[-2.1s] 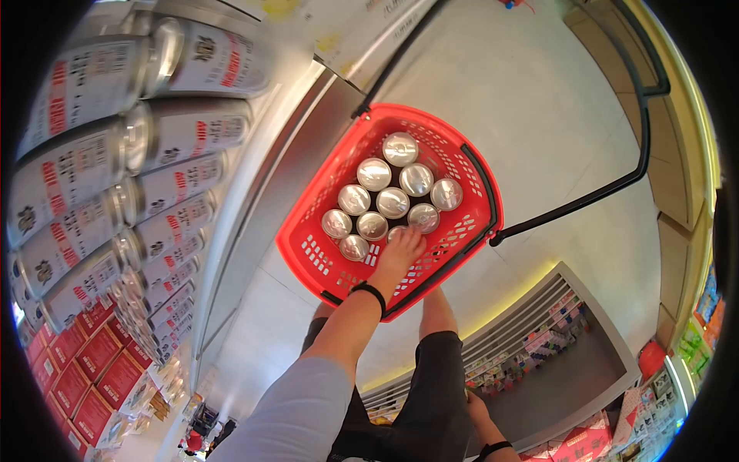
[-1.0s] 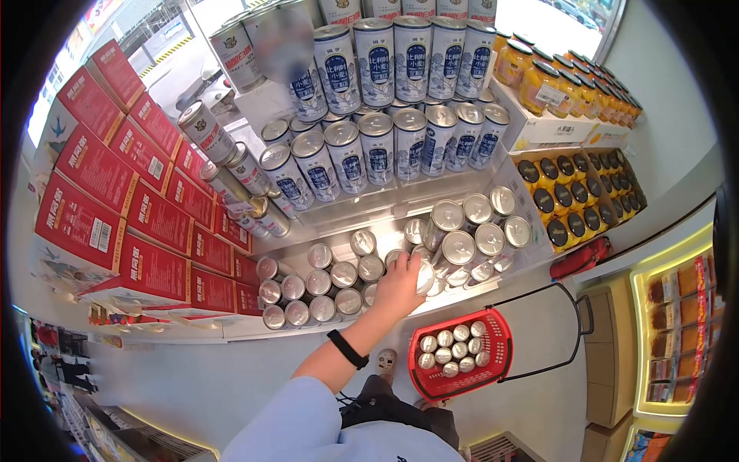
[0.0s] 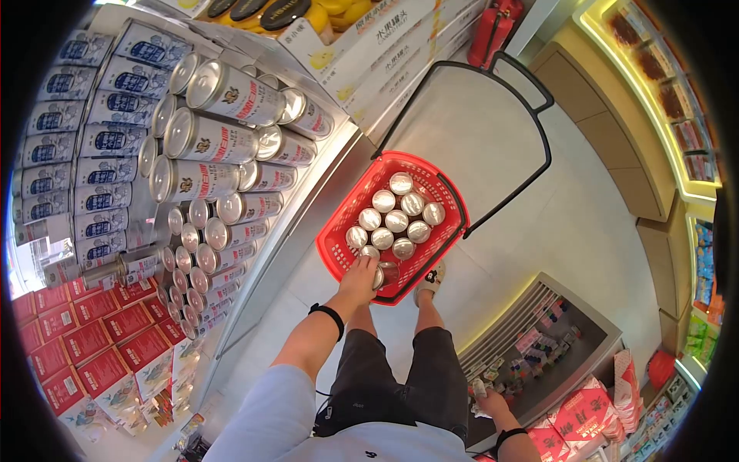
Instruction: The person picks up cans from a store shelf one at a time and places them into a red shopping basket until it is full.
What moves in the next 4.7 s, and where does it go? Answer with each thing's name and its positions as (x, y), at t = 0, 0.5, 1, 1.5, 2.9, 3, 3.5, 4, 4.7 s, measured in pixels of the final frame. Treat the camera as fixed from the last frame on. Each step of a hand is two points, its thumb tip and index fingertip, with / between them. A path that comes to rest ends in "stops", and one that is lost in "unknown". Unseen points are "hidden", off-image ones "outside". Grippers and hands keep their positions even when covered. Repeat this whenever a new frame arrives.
silver beer can: (379, 275) (396, 263) (391, 262) hidden hidden hidden hidden hidden hidden
silver beer can: (150, 157) (150, 157) (150, 157) (150, 157) (156, 299) (216, 293) (401, 187) (413, 174) (407, 172)
crumpled white cloth: (478, 389) (473, 381) (462, 374) hidden hidden hidden (473, 390) (474, 379) (472, 363)
left hand: (371, 293)/(375, 260) (394, 275)/(404, 263) (393, 272)/(403, 269) (394, 269)/(395, 257) (164, 320)/(137, 277) (217, 318)/(194, 269) (393, 204)/(390, 172) (409, 190)/(404, 159) (404, 188)/(395, 155)
right hand: (475, 397)/(481, 394) (472, 387)/(476, 386) (459, 379)/(465, 380) (453, 365)/(464, 364) (432, 397)/(442, 394) (438, 388)/(449, 381) (468, 396)/(472, 396) (473, 380)/(476, 383) (468, 375)/(470, 373)

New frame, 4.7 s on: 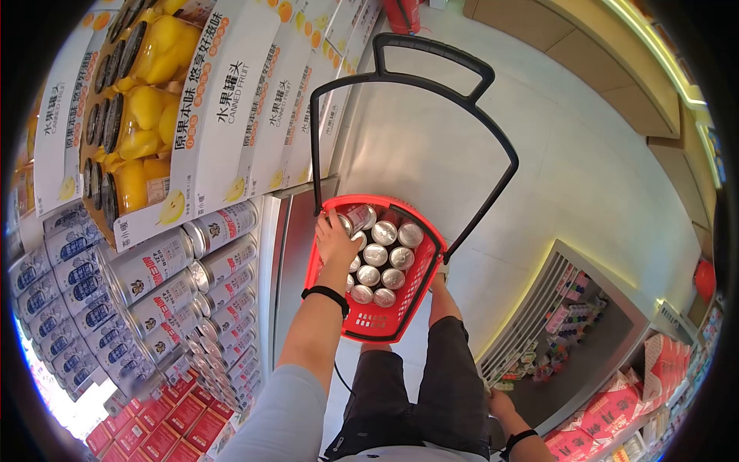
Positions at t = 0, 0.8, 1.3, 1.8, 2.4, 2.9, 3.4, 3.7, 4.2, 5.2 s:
silver beer can: (353, 219) (339, 228) stops
silver beer can: (165, 329) (165, 329) (163, 351) (335, 330) (378, 230) stops
silver beer can: (163, 303) (163, 303) (163, 303) (163, 303) (163, 303) (163, 303) (147, 295) (151, 304) (321, 346) (411, 243)
crumpled white cloth: (483, 387) (474, 373) (459, 392) hidden hidden (492, 385) (453, 392) (448, 409) (478, 398) hidden
left hand: (356, 240)/(330, 210) (160, 354)/(144, 342) (164, 382)/(134, 364) (329, 358)/(326, 329) (374, 233)/(373, 208) (360, 318)/(347, 284) (137, 336)/(110, 335) (141, 348)/(115, 341) (312, 393)/(294, 359) (416, 257)/(417, 236)
right hand: (483, 397)/(488, 390) (473, 383)/(481, 377) (452, 403)/(466, 394) (468, 402)/(476, 395) (492, 406)/(497, 403) (487, 396)/(493, 390) (447, 406)/(458, 396) (443, 420)/(452, 412) (472, 410)/(480, 402) (489, 404)/(495, 398)

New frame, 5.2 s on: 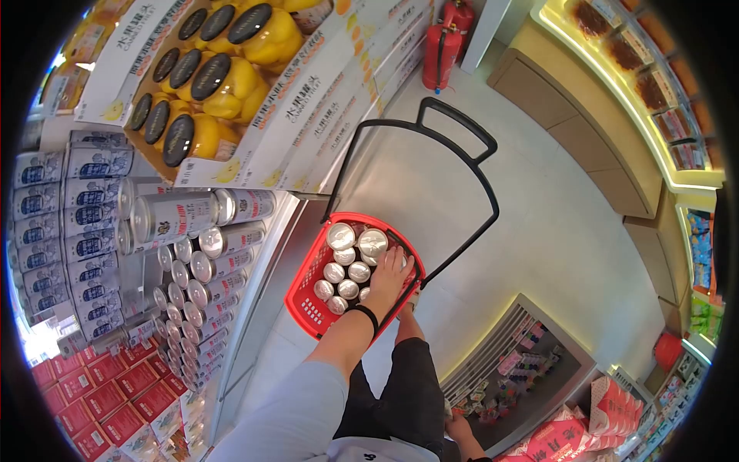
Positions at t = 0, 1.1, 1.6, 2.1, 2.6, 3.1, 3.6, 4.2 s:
silver beer can: (173, 216) (161, 214) (272, 314) (334, 269) (330, 261) stops
silver beer can: (127, 238) (127, 238) (127, 238) (127, 238) (127, 238) (124, 237) (138, 291) (352, 299)
crumpled white cloth: hidden (395, 424) (432, 415) (464, 415) (456, 414) (428, 413) (399, 410) (453, 414)
left hand: (403, 275)/(408, 257) (148, 260)/(126, 214) (253, 346)/(236, 303) (338, 284)/(320, 258) (337, 278)/(315, 249) (121, 246)/(93, 239) (139, 319)/(112, 290) (348, 311)/(358, 294)
right hand: (442, 418)/(447, 415) (388, 433)/(398, 427) (425, 424)/(432, 418) (460, 425)/(462, 422) (447, 423)/(452, 420) (415, 406)/(424, 402) (393, 419)/(401, 415) (449, 425)/(455, 420)

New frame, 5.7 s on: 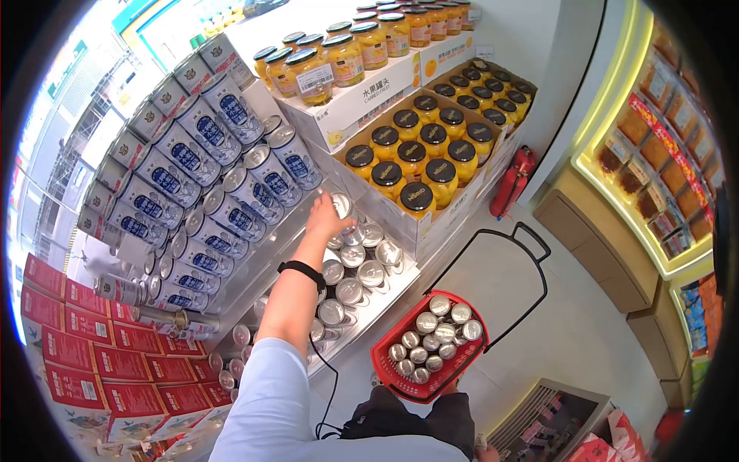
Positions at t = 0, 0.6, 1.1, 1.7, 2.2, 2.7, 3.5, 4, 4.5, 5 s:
silver beer can: (339, 210) (408, 348) (455, 366) (458, 350) stops
silver beer can: hidden (217, 362) (217, 362) (217, 362) (217, 362) (217, 362) (216, 360) (193, 368) (283, 384) (417, 352)
crumpled white cloth: hidden (479, 458) (510, 445) (508, 446) hidden hidden (437, 445) (437, 435) (466, 434) outside
left hand: (351, 223)/(324, 193) (401, 360)/(412, 329) (458, 371)/(465, 361) (461, 356)/(469, 348) (460, 363)/(462, 356) (279, 378)/(272, 370) (224, 358)/(207, 356) (204, 376)/(183, 360) (286, 407)/(268, 378) (425, 362)/(413, 340)
right hand: (479, 440)/(482, 446) outside (507, 451)/(508, 451) (506, 453)/(504, 455) (505, 434)/(505, 442) (477, 410)/(482, 421) (432, 456)/(442, 453) (431, 445)/(441, 441) (463, 444)/(467, 440) outside

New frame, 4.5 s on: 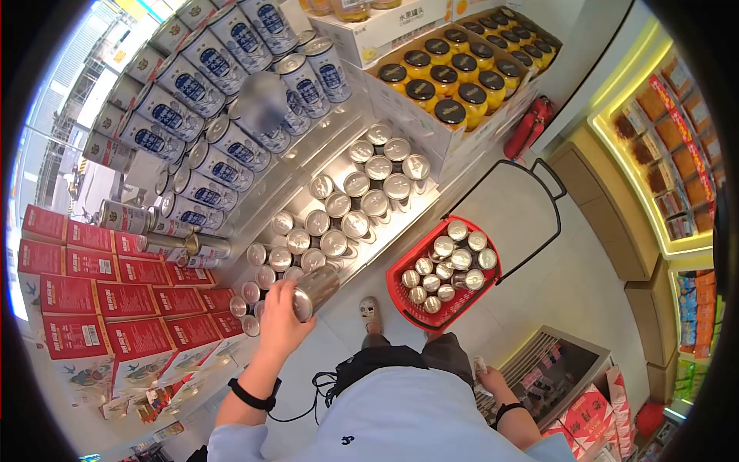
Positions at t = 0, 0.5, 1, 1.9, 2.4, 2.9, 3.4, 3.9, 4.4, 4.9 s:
silver beer can: (312, 292) (435, 274) (446, 272) stops
silver beer can: (257, 254) (257, 254) (257, 254) (260, 253) (246, 255) (380, 284) (448, 300) (455, 294) stops
crumpled white cloth: (480, 365) (488, 401) (486, 403) (470, 387) (460, 377) (479, 373) (482, 403) (478, 385) (473, 369) (454, 382)
left hand: (314, 319)/(297, 284) (443, 285)/(433, 262) (457, 280)/(444, 262) (264, 246)/(244, 243) (245, 263)/(227, 250) (378, 309)/(381, 276) (458, 310)/(464, 303) (468, 300)/(471, 294) (378, 222)/(376, 204) (320, 195)/(330, 176)
right hand: (477, 374)/(481, 371) (484, 408)/(485, 408) (482, 409)/(480, 410) (450, 374)/(458, 377) (455, 386)/(460, 385) (477, 379)/(479, 379) (481, 408)/(481, 409) (475, 405)/(474, 406) (469, 376)/(470, 378) (449, 389)/(456, 389)

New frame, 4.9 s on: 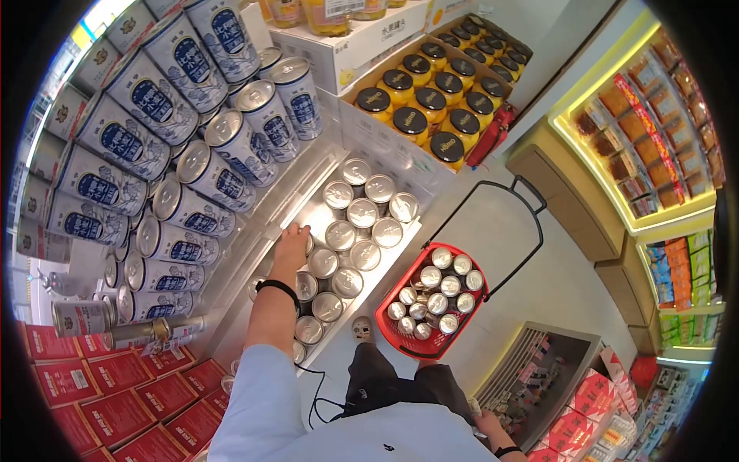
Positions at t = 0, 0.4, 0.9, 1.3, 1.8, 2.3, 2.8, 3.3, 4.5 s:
silver beer can: (301, 241) (285, 258) (427, 315) (417, 294) stops
silver beer can: (262, 291) (262, 291) (262, 291) (262, 291) (262, 291) (262, 291) (258, 288) (266, 346) (417, 312)
crumpled white cloth: (475, 408) (474, 403) (493, 396) (494, 428) (484, 420) (479, 382) (478, 385) (485, 382) (503, 401)
left hand: (300, 254)/(308, 229) (284, 285)/(276, 243) (420, 331)/(423, 300) (416, 304)/(416, 288) (417, 297)/(415, 282) (312, 290)/(296, 281) (272, 288)/(246, 281) (284, 361)/(249, 338) (431, 308)/(403, 312)
right hand: (473, 415)/(477, 413) (472, 412)/(474, 409) (493, 404)/(494, 403) (490, 434)/(489, 436) (482, 425)/(481, 427) (474, 384)/(481, 386) (473, 387)/(480, 392) (484, 389)/(486, 385) (504, 408)/(501, 407)

